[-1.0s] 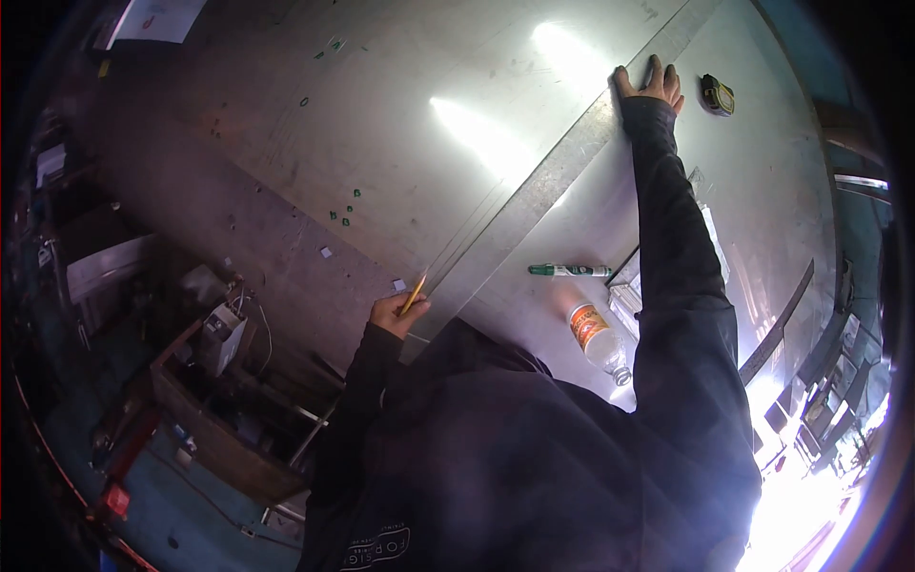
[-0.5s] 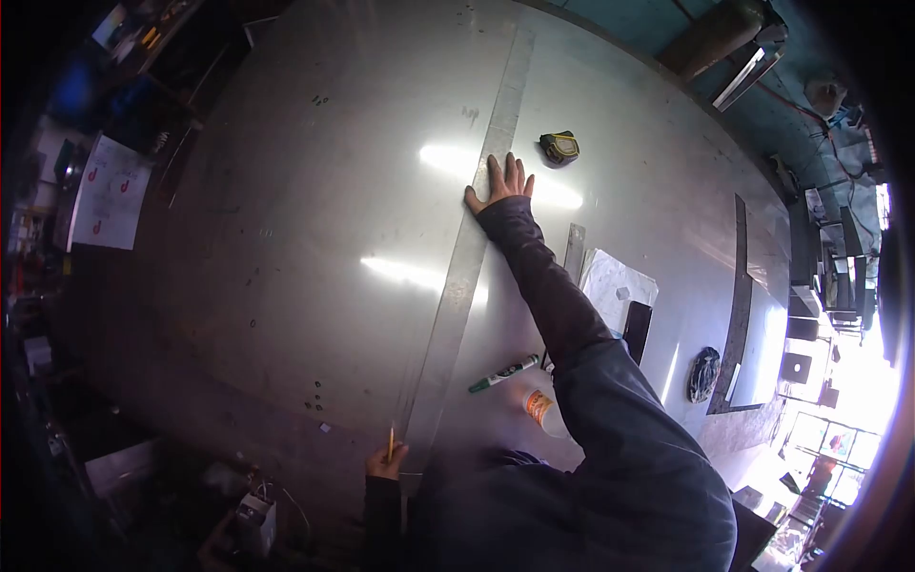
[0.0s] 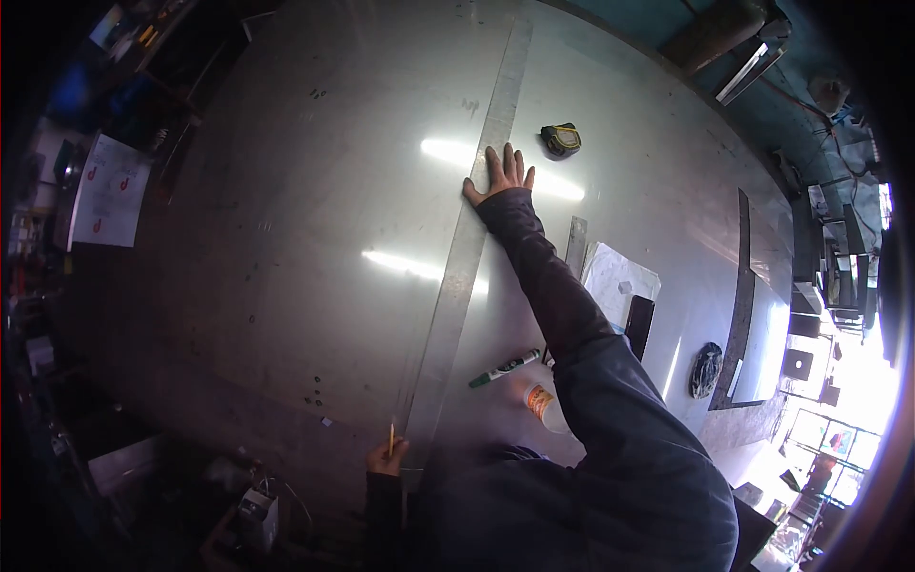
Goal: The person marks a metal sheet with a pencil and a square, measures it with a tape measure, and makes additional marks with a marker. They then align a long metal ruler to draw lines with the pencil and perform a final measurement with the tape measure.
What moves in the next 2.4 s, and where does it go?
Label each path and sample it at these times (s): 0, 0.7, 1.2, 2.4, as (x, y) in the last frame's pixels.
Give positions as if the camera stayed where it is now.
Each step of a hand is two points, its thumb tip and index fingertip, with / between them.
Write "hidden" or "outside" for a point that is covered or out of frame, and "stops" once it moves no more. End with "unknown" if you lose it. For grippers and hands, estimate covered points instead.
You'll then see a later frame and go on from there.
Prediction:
yellow pencil: (392, 438) (393, 437) (394, 439) (365, 447)
long metal ruler: (467, 249) (452, 296) (457, 293) (465, 261)
left hand: (406, 444)/(401, 440) (405, 444)/(401, 441) (407, 442)/(404, 439) (368, 459)/(365, 449)

